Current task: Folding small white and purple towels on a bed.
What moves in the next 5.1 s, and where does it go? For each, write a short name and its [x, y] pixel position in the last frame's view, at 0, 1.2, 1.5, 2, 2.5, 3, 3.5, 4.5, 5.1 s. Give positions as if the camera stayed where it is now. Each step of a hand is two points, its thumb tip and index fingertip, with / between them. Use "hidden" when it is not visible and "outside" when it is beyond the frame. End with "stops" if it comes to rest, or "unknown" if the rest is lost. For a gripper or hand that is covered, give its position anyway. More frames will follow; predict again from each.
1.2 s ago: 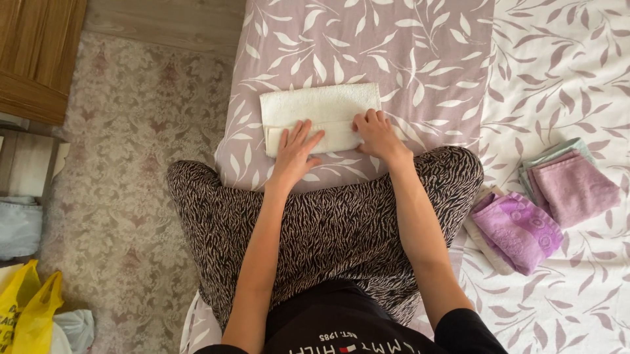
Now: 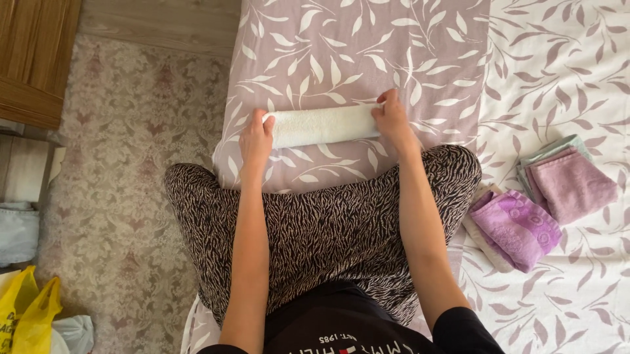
small white towel: [323, 126] [327, 126] [326, 123] [326, 123] [331, 136] [328, 142] [327, 136] [304, 139] [304, 139]
left hand: [273, 119]/[265, 118] [337, 141]/[329, 115] [334, 142]/[328, 115] [324, 126]/[316, 101] [312, 143]/[304, 143] [303, 164]/[292, 150] [284, 123]/[275, 110] [264, 126]/[281, 126] [281, 135]/[266, 128]
right hand: [373, 110]/[379, 101] [357, 126]/[384, 96] [358, 124]/[389, 101] [363, 117]/[377, 97] [373, 99]/[383, 103] [371, 155]/[371, 145] [363, 120]/[379, 105] [307, 137]/[304, 133] [299, 157]/[295, 124]

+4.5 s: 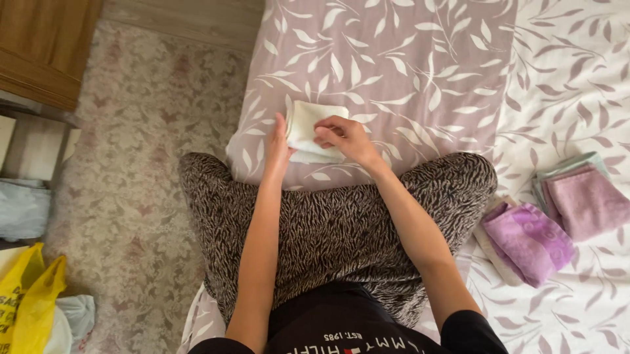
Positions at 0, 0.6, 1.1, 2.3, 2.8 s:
small white towel: [317, 132] [316, 132] [316, 131] [480, 160] [517, 243]
left hand: [278, 116]/[294, 118] [294, 126]/[279, 118] [302, 126]/[290, 130] [470, 154]/[461, 126] [503, 228]/[515, 220]
right hand: [321, 130]/[318, 126] [311, 149]/[309, 116] [309, 155]/[304, 127] [498, 162]/[536, 162] [533, 247]/[565, 253]

